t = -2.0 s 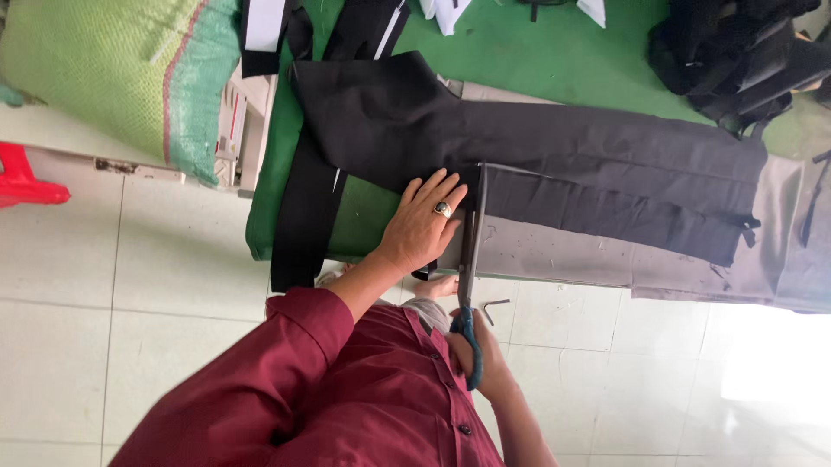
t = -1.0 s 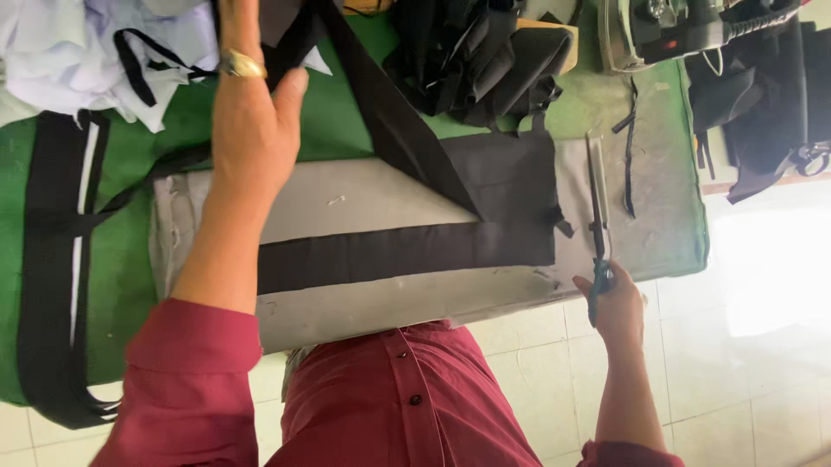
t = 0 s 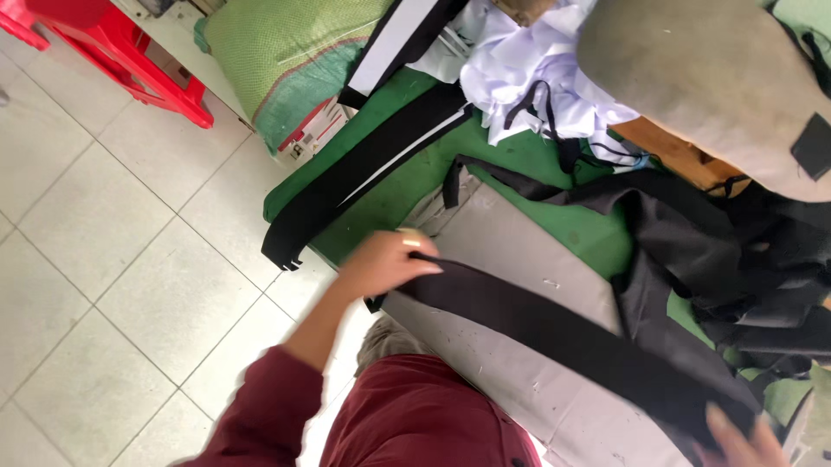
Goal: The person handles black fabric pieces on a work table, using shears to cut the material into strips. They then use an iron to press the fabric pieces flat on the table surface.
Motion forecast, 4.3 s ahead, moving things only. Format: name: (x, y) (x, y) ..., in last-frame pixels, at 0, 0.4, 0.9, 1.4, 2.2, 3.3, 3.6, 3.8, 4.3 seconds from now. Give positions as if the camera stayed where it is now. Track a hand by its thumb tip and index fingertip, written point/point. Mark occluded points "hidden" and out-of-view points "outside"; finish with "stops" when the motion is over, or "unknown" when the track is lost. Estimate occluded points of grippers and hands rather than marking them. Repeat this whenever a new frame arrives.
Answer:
long plain black fabric strip: (565, 335) (406, 276) (359, 166) (358, 172) (423, 277) hidden hidden hidden hidden
stack of black strips with white lining: (364, 169) (364, 169) (372, 175) (372, 187) (427, 293) (468, 236) (432, 265) (441, 263) (454, 259)
black band with wide white interfacing: (396, 39) (396, 39) (396, 39) (396, 39) (396, 39) (449, 262) (411, 306) (433, 288) (454, 279)
left hand: (439, 272)/(440, 257) (284, 307)/(282, 299) (297, 232)/(272, 226) (280, 247)/(277, 248) (330, 254)/(313, 259) (442, 266)/(463, 248) (356, 335)/(379, 310) (361, 314)/(374, 281) (352, 286)/(350, 275)
right hand: (608, 429)/(625, 430) (558, 248)/(562, 245) (446, 136)/(453, 130) (443, 116)/(459, 120) (541, 260)/(571, 252) (552, 226)/(462, 218) (549, 247)/(538, 232) (539, 247)/(558, 252) (528, 264)/(567, 255)

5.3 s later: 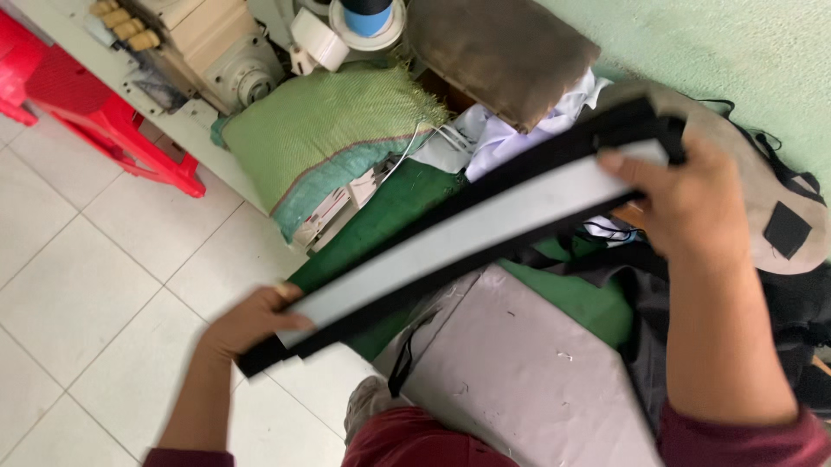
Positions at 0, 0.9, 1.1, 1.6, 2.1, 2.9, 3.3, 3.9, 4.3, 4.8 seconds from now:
large black fabric remnant: (643, 305) (643, 305) (643, 305) (643, 305) (667, 381) (652, 367) (566, 391) (537, 286) (559, 328) (465, 273)
stack of black strips with white lining: (454, 214) (579, 79) (581, 56) hidden hidden hidden hidden hidden hidden hidden
black band with wide white interfacing: (461, 236) (576, 74) (569, 67) hidden hidden hidden hidden hidden hidden hidden
pile of black fabric scraps: (795, 331) (795, 331) (795, 331) (795, 331) (795, 331) (795, 331) (795, 331) (669, 389) (614, 392) (590, 370)
right hand: (603, 165)/(626, 148) (710, 136)/(721, 141) (746, 190)/(773, 191) outside outside outside outside (633, 426)/(638, 413) (674, 364)/(681, 362) (615, 463)/(606, 461)

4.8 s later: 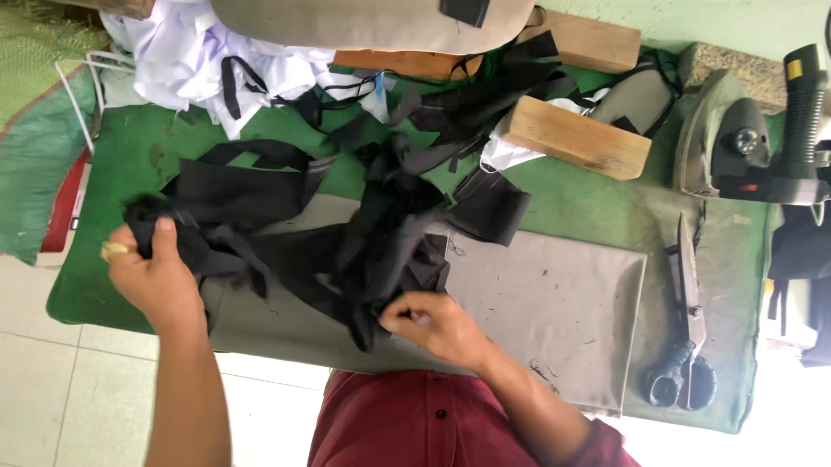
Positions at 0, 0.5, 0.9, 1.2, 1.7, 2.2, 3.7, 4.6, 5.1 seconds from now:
large black fabric remnant: (234, 208) (292, 233) (293, 233) hidden hidden hidden hidden hidden hidden
pile of black fabric scraps: (364, 246) (373, 235) (369, 232) (228, 218) (228, 195) (228, 160) (232, 176) (232, 176) hidden
left hand: (162, 224)/(153, 235) (382, 303)/(360, 274) (347, 305)/(342, 281) (110, 227)/(88, 212) (358, 288)/(371, 243) (222, 173)/(216, 162) (447, 326)/(453, 287) (655, 334)/(659, 326) (816, 272)/(804, 248)
right hand: (385, 326)/(386, 327) (383, 349)/(368, 324) (511, 210)/(526, 206) (586, 236)/(582, 244) (410, 300)/(416, 291) (444, 136)/(473, 101) (448, 313)/(451, 299) (721, 356)/(719, 349) outside

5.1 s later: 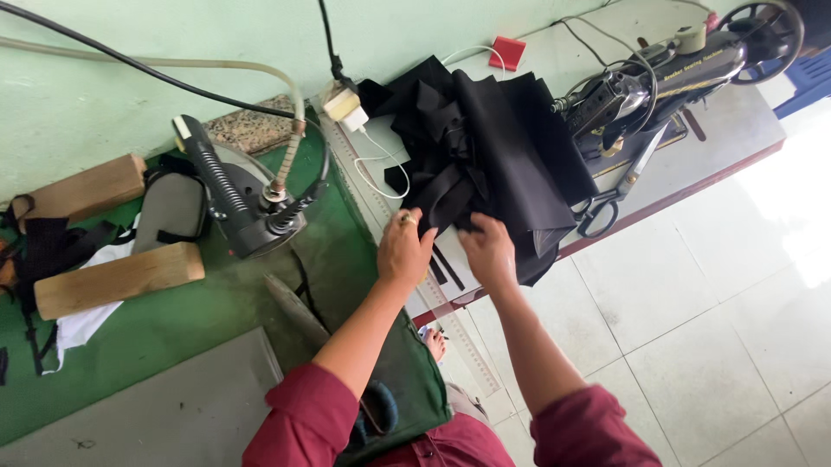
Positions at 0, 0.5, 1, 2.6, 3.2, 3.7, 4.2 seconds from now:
crumpled black fabric piece: (441, 162) (452, 155) (482, 142) (599, 79) (592, 96) stops
chalk-marked black fabric piece: hidden hidden hidden (464, 149) (478, 108) (583, 110) (690, 66)
small bundle of black offcuts: hidden hidden hidden hidden hidden (409, 218) (388, 239)
left hand: (434, 232)/(419, 216) (412, 240)/(410, 246) (386, 227)/(385, 240) (457, 177)/(443, 191) (371, 99)/(375, 95) unknown
right hand: (461, 235)/(474, 218) (493, 189)/(502, 172) (553, 163)/(555, 157) (584, 141)/(614, 121) (522, 217)/(559, 180) (730, 73)/(720, 40) (691, 69)/(739, 34)

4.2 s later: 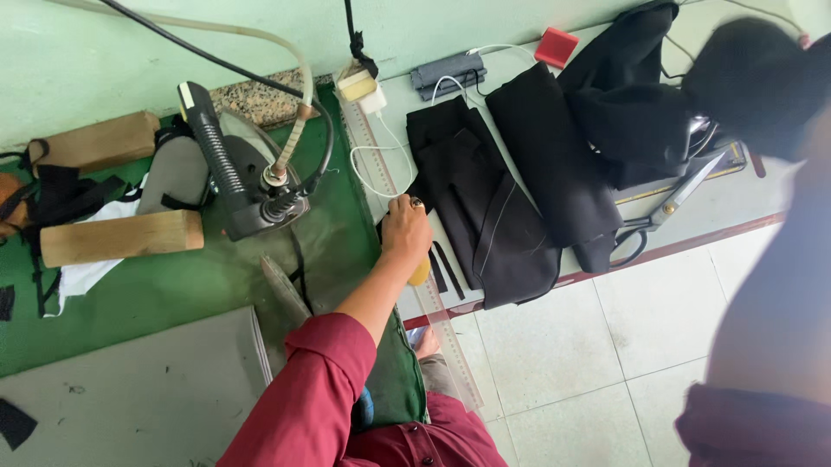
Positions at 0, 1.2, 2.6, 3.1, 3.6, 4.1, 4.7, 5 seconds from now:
chalk-marked black fabric piece: (753, 84) (691, 108) hidden hidden hidden hidden hidden hidden
small bundle of black offcuts: (387, 227) (314, 349) (99, 376) (99, 376) (109, 364) (6, 274) stops
small curved black fabric piece: hidden (439, 250) (151, 427) (144, 431) (176, 440) (132, 448) (100, 434) (102, 437)
left hand: (419, 215)/(413, 210) (319, 342)/(315, 331) outside (143, 437)/(123, 447) (109, 380)/(86, 358) outside/(75, 440) outside (47, 432)/(33, 420)
right hand: (756, 86)/(825, 51) (420, 272)/(435, 256) (210, 433)/(222, 424) outside (170, 448)/(177, 435) (123, 429)/(132, 430) (145, 396)/(145, 388) (153, 370)/(168, 366)

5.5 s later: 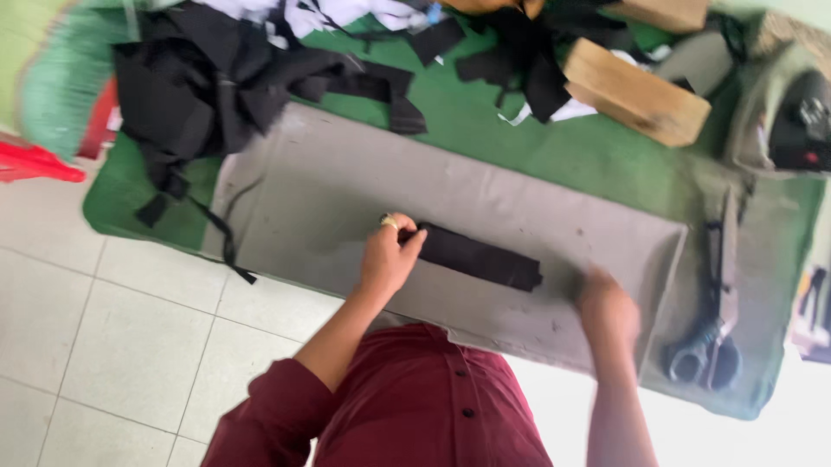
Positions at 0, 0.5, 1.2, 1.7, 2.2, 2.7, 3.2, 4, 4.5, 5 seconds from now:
blue-handled tailor's shears: (722, 309) (722, 309) (722, 309) (722, 309) (722, 309) (722, 309) (722, 309) (722, 309) (715, 306) (681, 346)
small curved black fabric piece: (474, 257) (465, 255) (464, 237) (440, 285) (437, 290) (437, 290) (436, 286) (433, 264) (424, 265) (436, 269)
small curved black fabric piece: hidden hidden (441, 259) (441, 259) (469, 249) (462, 225) stops
left hand: (422, 233)/(412, 230) (416, 240)/(410, 213) (406, 208)/(411, 202) (383, 251)/(389, 249) (421, 218)/(415, 213) (383, 213)/(372, 186) (386, 263)/(375, 256) (382, 219)/(374, 210) (463, 287)/(437, 259) (432, 239)/(391, 206)
right hand: (593, 291)/(595, 288) (505, 266)/(530, 276) (520, 250)/(528, 254) (495, 302)/(503, 313) (503, 264)/(511, 264) (541, 264)/(550, 263) (494, 308)/(503, 305) (577, 301)/(584, 292) (690, 365)/(739, 326) (703, 387)/(687, 362)

